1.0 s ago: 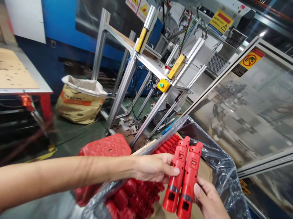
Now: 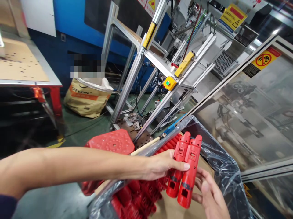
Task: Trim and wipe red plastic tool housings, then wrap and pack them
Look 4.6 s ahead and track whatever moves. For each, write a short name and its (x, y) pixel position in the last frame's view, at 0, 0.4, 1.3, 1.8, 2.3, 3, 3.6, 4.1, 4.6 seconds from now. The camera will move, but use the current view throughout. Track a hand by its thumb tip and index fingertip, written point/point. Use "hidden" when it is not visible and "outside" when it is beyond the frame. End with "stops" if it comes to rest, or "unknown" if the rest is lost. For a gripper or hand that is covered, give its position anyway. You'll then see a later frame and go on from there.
red plastic tool housing: (178, 164) (174, 162) (177, 165) (177, 168) (175, 167) (176, 167) (169, 143) (165, 138) (167, 142)
red plastic tool housing: (190, 171) (186, 167) (188, 172) (189, 175) (187, 175) (188, 175) (180, 142) (176, 136) (177, 141)
red plastic tool housing: hidden hidden (205, 180) (204, 180) (205, 180) (205, 180) (192, 192) (179, 193) (179, 193)
left hand: (192, 171)/(190, 166) (190, 167)/(186, 162) (191, 173)/(191, 165) (192, 176)/(196, 169) (192, 175)/(196, 169) (190, 177)/(192, 170) (183, 144)/(182, 143) (174, 136)/(175, 134) (181, 139)/(177, 139)

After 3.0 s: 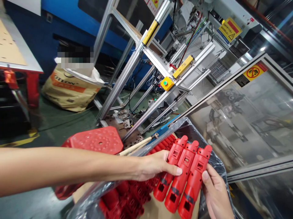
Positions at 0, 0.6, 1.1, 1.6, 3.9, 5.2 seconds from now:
red plastic tool housing: (170, 168) (164, 143) (160, 138) (162, 142) hidden hidden
red plastic tool housing: (182, 176) (175, 143) (171, 137) (172, 142) hidden hidden
red plastic tool housing: (195, 181) (181, 194) (167, 196) (167, 196) (167, 196) hidden
left hand: (184, 178)/(186, 170) (178, 145)/(176, 144) (169, 137)/(171, 135) (176, 140)/(172, 140) unknown
right hand: (202, 170)/(196, 158) (178, 181)/(176, 184) (173, 137)/(175, 137) (177, 133)/(179, 136) outside unknown

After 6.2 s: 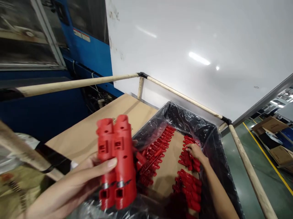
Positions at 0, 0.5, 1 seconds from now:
red plastic tool housing: (106, 163) (138, 178) (120, 192)
red plastic tool housing: (124, 161) (153, 176) (140, 185)
red plastic tool housing: (138, 157) (132, 145) (114, 157)
red plastic tool housing: (188, 155) (177, 168) (163, 174)
left hand: (128, 160)/(127, 154) (152, 180)/(157, 170) (133, 200)/(151, 171)
right hand: (183, 148)/(184, 150) (184, 133)/(180, 132) (164, 136)/(163, 137)

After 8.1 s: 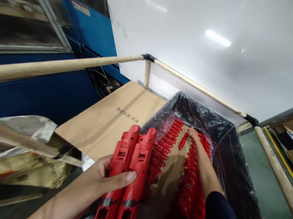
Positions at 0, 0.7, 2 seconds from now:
red plastic tool housing: (118, 173) (157, 147) hidden
left hand: (135, 177)/(138, 172) (171, 154)/(167, 147) unknown
right hand: (185, 131)/(187, 130) (189, 131)/(186, 127) (181, 133)/(181, 131)

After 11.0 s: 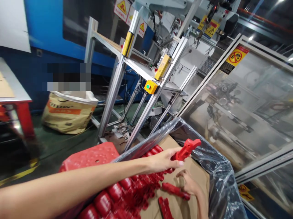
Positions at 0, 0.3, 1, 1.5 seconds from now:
red plastic tool housing: (184, 153) (180, 150) (178, 148) (178, 154)
red plastic tool housing: (175, 190) (181, 182) (200, 157) (195, 154)
left hand: (189, 167)/(189, 160) (185, 160)/(189, 151) (182, 157)/(190, 147) (180, 163)/(188, 159)

